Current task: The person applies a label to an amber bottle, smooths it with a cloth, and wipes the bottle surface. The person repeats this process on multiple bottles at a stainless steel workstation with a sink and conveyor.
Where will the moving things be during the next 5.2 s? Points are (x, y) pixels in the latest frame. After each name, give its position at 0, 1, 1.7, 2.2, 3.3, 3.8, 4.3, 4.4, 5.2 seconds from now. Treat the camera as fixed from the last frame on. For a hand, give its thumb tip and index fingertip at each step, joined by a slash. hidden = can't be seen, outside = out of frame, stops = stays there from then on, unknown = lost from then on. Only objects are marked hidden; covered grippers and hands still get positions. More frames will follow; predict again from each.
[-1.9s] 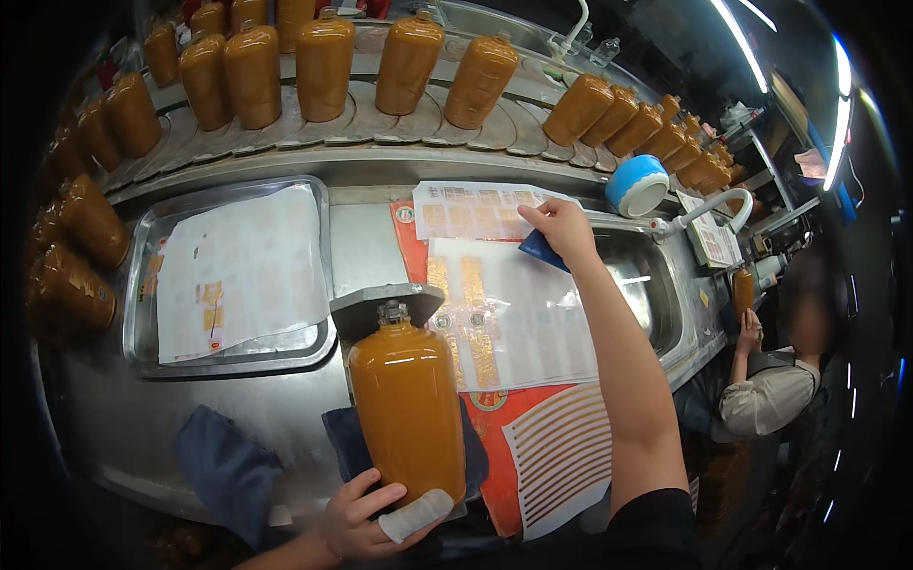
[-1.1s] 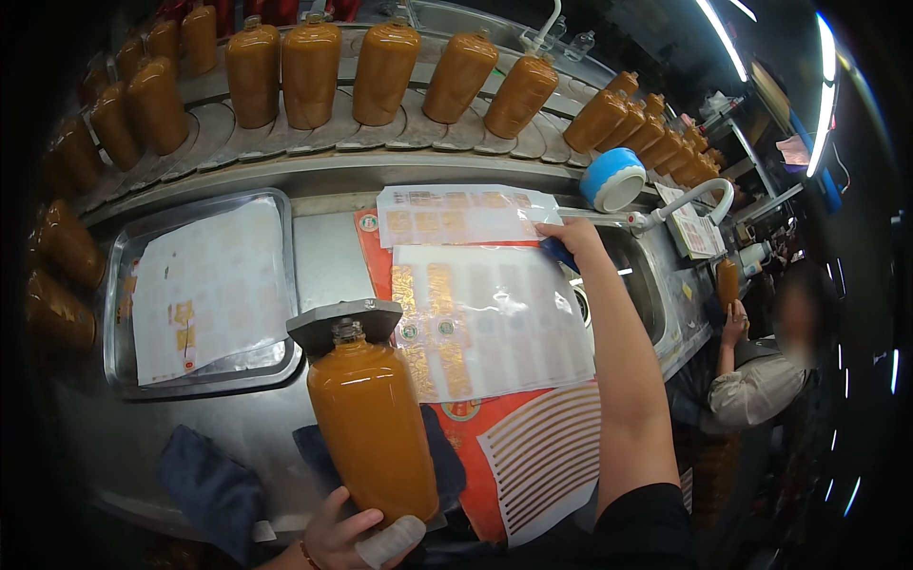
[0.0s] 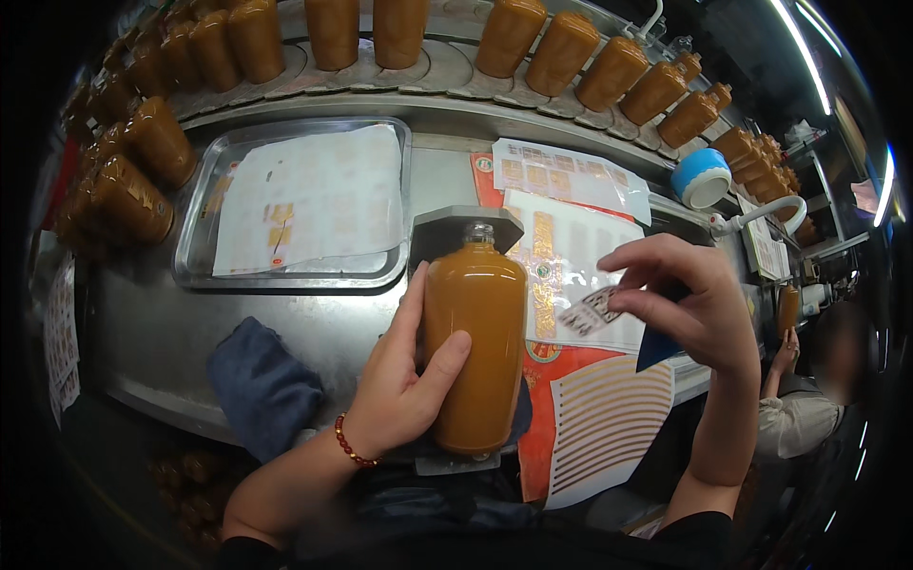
amber glass bottle: (475, 345) (430, 315) (417, 309) stops
dark blue squeegee card: (658, 343) (542, 332) (499, 364) stops
small transparent label decal: (589, 311) (447, 297) (433, 297) (422, 301) stops
left hand: (458, 339)/(432, 266) (431, 295)/(393, 233) (421, 301)/(382, 228) (401, 294)/(380, 234) (400, 308)/(379, 232) (405, 318)/(380, 234) (402, 310)/(381, 234) (405, 291)/(385, 234) (397, 278)/(384, 233)
right hand: (612, 307)/(608, 266) (489, 258)/(493, 227) (438, 301)/(466, 241) (434, 304)/(459, 241) (426, 309)/(453, 244) (428, 310)/(451, 244) stops

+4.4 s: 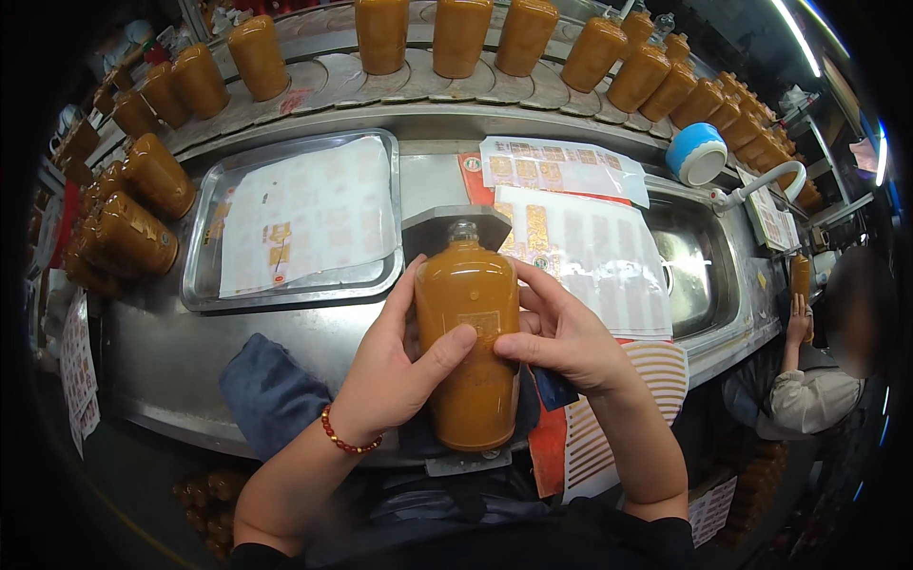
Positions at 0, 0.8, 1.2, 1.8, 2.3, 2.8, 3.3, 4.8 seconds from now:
small transparent label decal: (478, 335) (480, 336) (478, 337) (477, 336) (479, 338) (480, 338) (481, 342) (488, 351)
right hand: (497, 340)/(497, 264) (499, 341)/(500, 264) (498, 348)/(497, 266) (494, 357)/(496, 267) (495, 354)/(500, 270) (496, 358)/(497, 270) (492, 369)/(498, 270) (500, 326)/(494, 258)

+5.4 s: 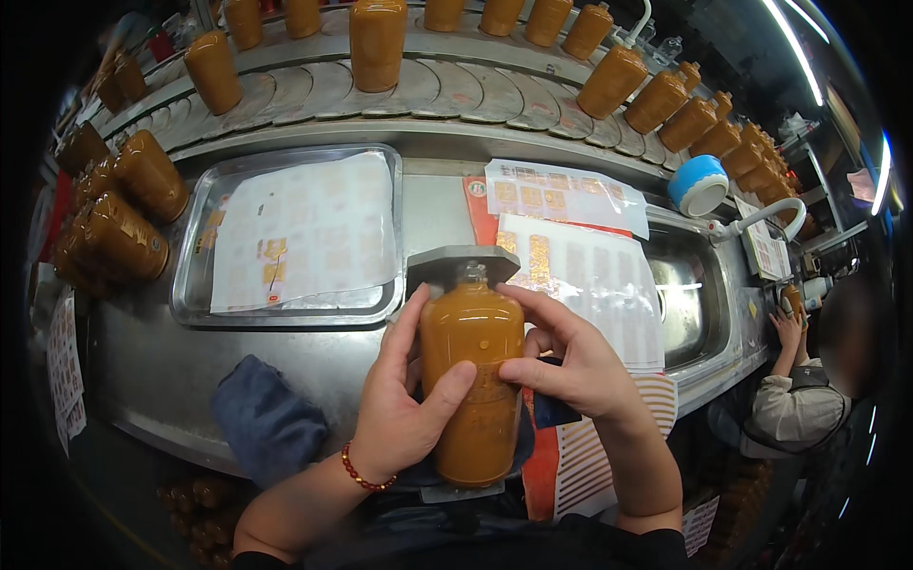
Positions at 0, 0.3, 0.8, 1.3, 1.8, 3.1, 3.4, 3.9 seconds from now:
amber glass bottle: (472, 380) (475, 381) (476, 384) (476, 384) (476, 382) (428, 367) (398, 361) (404, 356)
dark blue squeegee card: (555, 408) (579, 332) (553, 331) (532, 359) (553, 352) (501, 274) (453, 339) (562, 269)
small transparent label decal: (488, 386) (490, 387) (488, 391) (490, 388) (489, 379) (447, 364) (413, 356) (415, 351)
left hand: (468, 368)/(424, 290) (478, 459)/(404, 321) (485, 495)/(428, 367) (485, 488)/(430, 370) (478, 472)/(424, 360) (438, 468)/(385, 347) (407, 462)/(348, 333) (431, 454)/(429, 395)
right hand: (501, 369)/(501, 295) (577, 322)/(567, 281) (551, 342)/(549, 315) (546, 365)/(528, 337) (564, 360)/(548, 340) (509, 286)/(485, 253) (454, 347)/(420, 325) (559, 252)/(560, 237)

